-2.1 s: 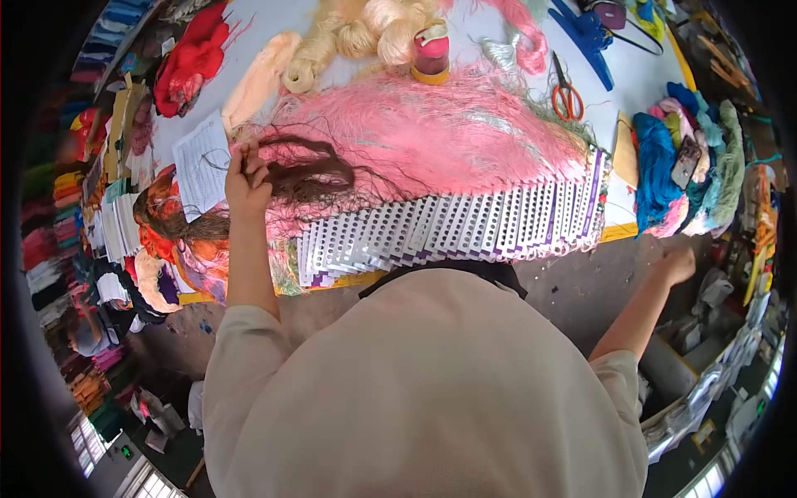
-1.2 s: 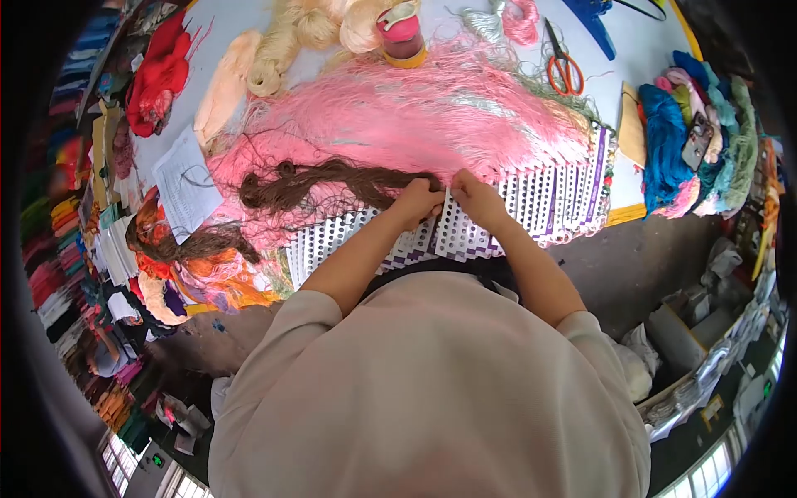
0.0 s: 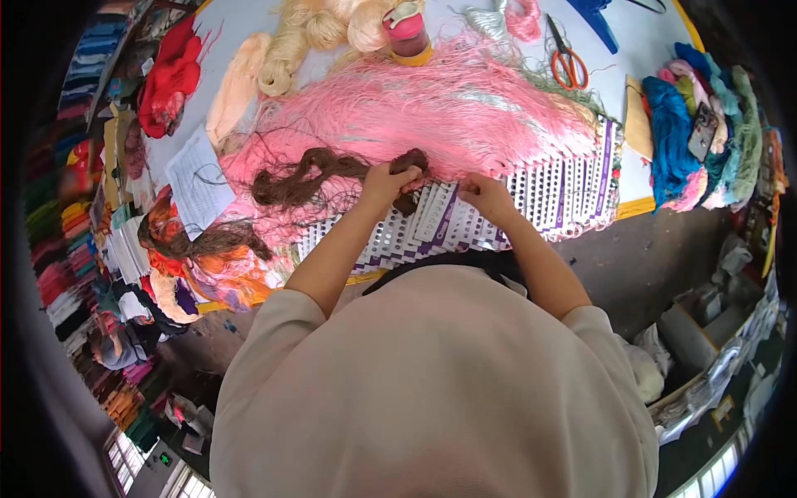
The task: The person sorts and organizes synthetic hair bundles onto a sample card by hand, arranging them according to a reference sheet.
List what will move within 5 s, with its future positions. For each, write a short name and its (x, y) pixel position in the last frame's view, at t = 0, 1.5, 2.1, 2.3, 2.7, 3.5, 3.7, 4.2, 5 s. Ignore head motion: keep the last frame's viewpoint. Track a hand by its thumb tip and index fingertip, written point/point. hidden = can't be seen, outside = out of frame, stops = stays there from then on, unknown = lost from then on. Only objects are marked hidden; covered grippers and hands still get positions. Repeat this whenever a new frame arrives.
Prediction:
long dark brown hair bundle: (330, 168) (343, 200) (379, 232) (377, 251) (404, 256) (464, 314) (490, 330) (375, 281) (352, 232)
left hand: (419, 170)/(423, 173) (440, 167)/(471, 161) (474, 204)/(484, 211) (497, 221)/(503, 232) (493, 181)/(505, 195) (503, 271)/(514, 257) (568, 300)/(574, 289) (497, 284)/(491, 287) (476, 231)/(473, 234)
right hand: (462, 197)/(467, 191) (454, 192)/(452, 190) (496, 258)/(489, 263) (526, 283)/(521, 283) (618, 272)/(614, 270) (645, 270)/(642, 264) (629, 296)/(627, 285) (518, 296)/(523, 281) (487, 252)/(490, 237)

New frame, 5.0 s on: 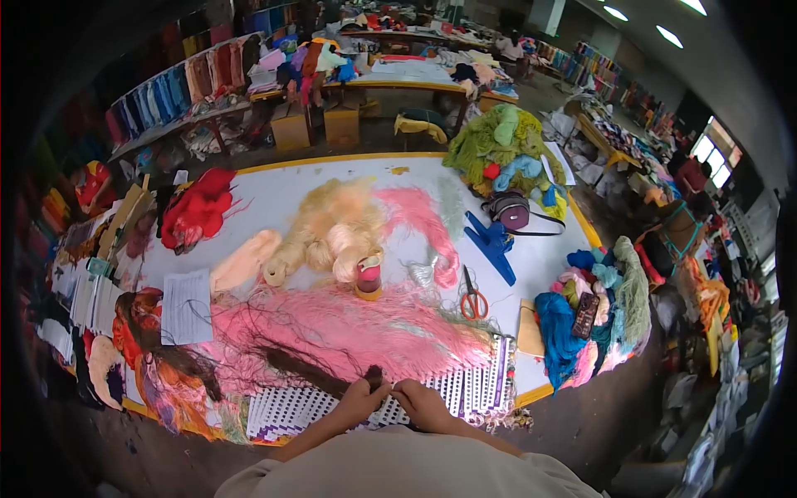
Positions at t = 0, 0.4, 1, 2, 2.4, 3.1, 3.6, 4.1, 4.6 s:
long dark brown hair bundle: (318, 376) (315, 368) (307, 359) (309, 355) (311, 358) (290, 343) (328, 358) (329, 359) (303, 347)
left hand: (390, 387)/(388, 393) (334, 360)/(340, 369) (379, 381)/(374, 387) (381, 369)/(379, 376) (393, 392)/(386, 393) (336, 339)/(344, 342) (390, 352)/(406, 350) (386, 345)/(406, 344) (252, 313)/(260, 313)
right hand: (395, 395)/(398, 390) (430, 378)/(428, 376) (416, 377)/(418, 379) (401, 380)/(402, 381) (391, 381)/(392, 378) (379, 369)/(381, 367) (394, 364)/(392, 361) (399, 360)/(399, 359) (562, 356)/(559, 361)

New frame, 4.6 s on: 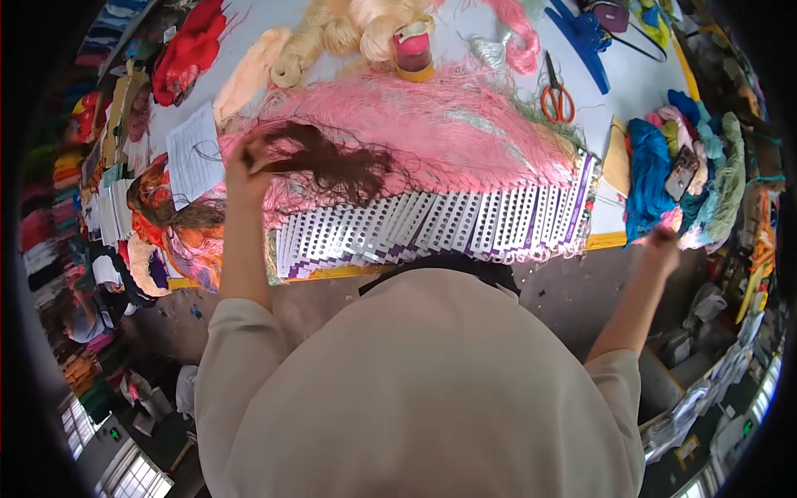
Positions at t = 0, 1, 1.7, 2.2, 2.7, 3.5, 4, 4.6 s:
long dark brown hair bundle: (321, 159) (357, 165) (358, 161) (358, 165) (356, 155) (350, 170) stops
left hand: (245, 136)/(256, 131) (457, 196)/(451, 202) (454, 188)/(458, 195) (467, 194)/(469, 201) (343, 119)/(346, 126) (443, 151)/(474, 150) (447, 155)/(476, 152) (454, 160)/(474, 160)
right hand: (654, 215)/(650, 220) (463, 190)/(465, 189) (458, 196)/(460, 194) (464, 191)/(460, 182) (455, 209)/(460, 195) (455, 175)/(453, 170) (458, 177)/(457, 175) (463, 173)/(461, 171)

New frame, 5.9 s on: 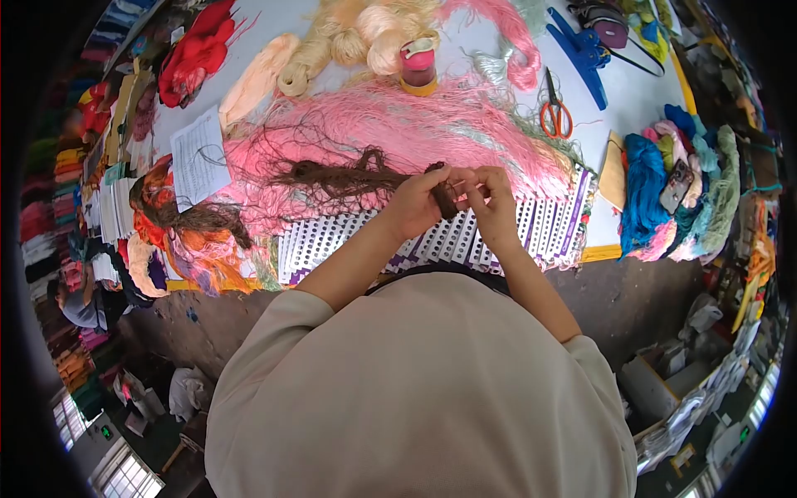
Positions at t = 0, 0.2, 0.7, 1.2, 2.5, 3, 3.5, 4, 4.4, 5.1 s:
long dark brown hair bundle: (356, 181) (359, 181) (367, 179) (333, 172) (374, 218) (367, 207) stops
left hand: (445, 165)/(471, 174) (450, 169)/(474, 180) (359, 142)/(377, 145) (374, 193)/(373, 200) (446, 233)/(445, 239) (454, 231)/(447, 231) stops
right hand: (466, 190)/(468, 179) (465, 188)/(464, 179) (575, 195)/(571, 192) (554, 313)/(556, 313) (575, 381)/(574, 380) (586, 378)/(585, 375) (576, 365)/(576, 364) (576, 373)/(573, 373) (574, 383)/(571, 381) (572, 380)/(570, 378)

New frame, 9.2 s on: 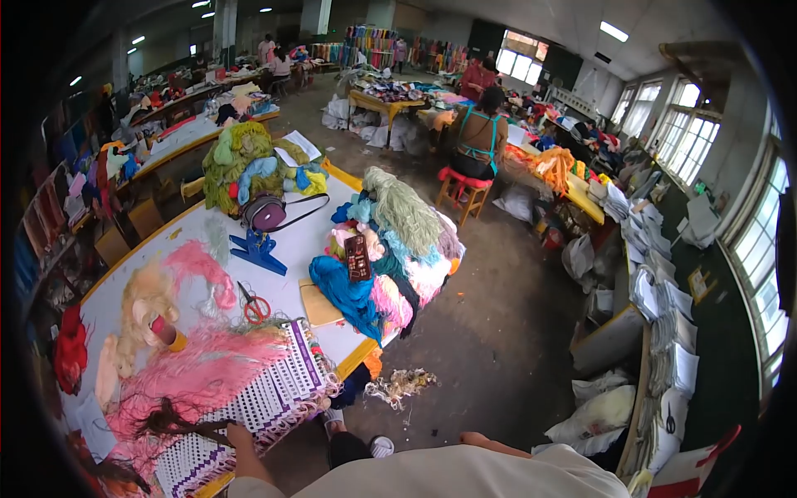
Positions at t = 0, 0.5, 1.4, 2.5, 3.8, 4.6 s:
long dark brown hair bundle: (174, 422) (173, 421) (171, 419) (173, 422) (173, 422) (196, 415)
left hand: (238, 421)/(235, 424) (238, 420)/(235, 425) (239, 420)/(235, 421) (238, 421)/(234, 424) (220, 413)/(218, 412) (268, 406)/(272, 413)
right hand: (457, 444)/(459, 444) (451, 442)/(454, 440) (406, 435)/(402, 430) (406, 433)/(404, 429) (460, 343)/(456, 339) (273, 399)/(274, 398)

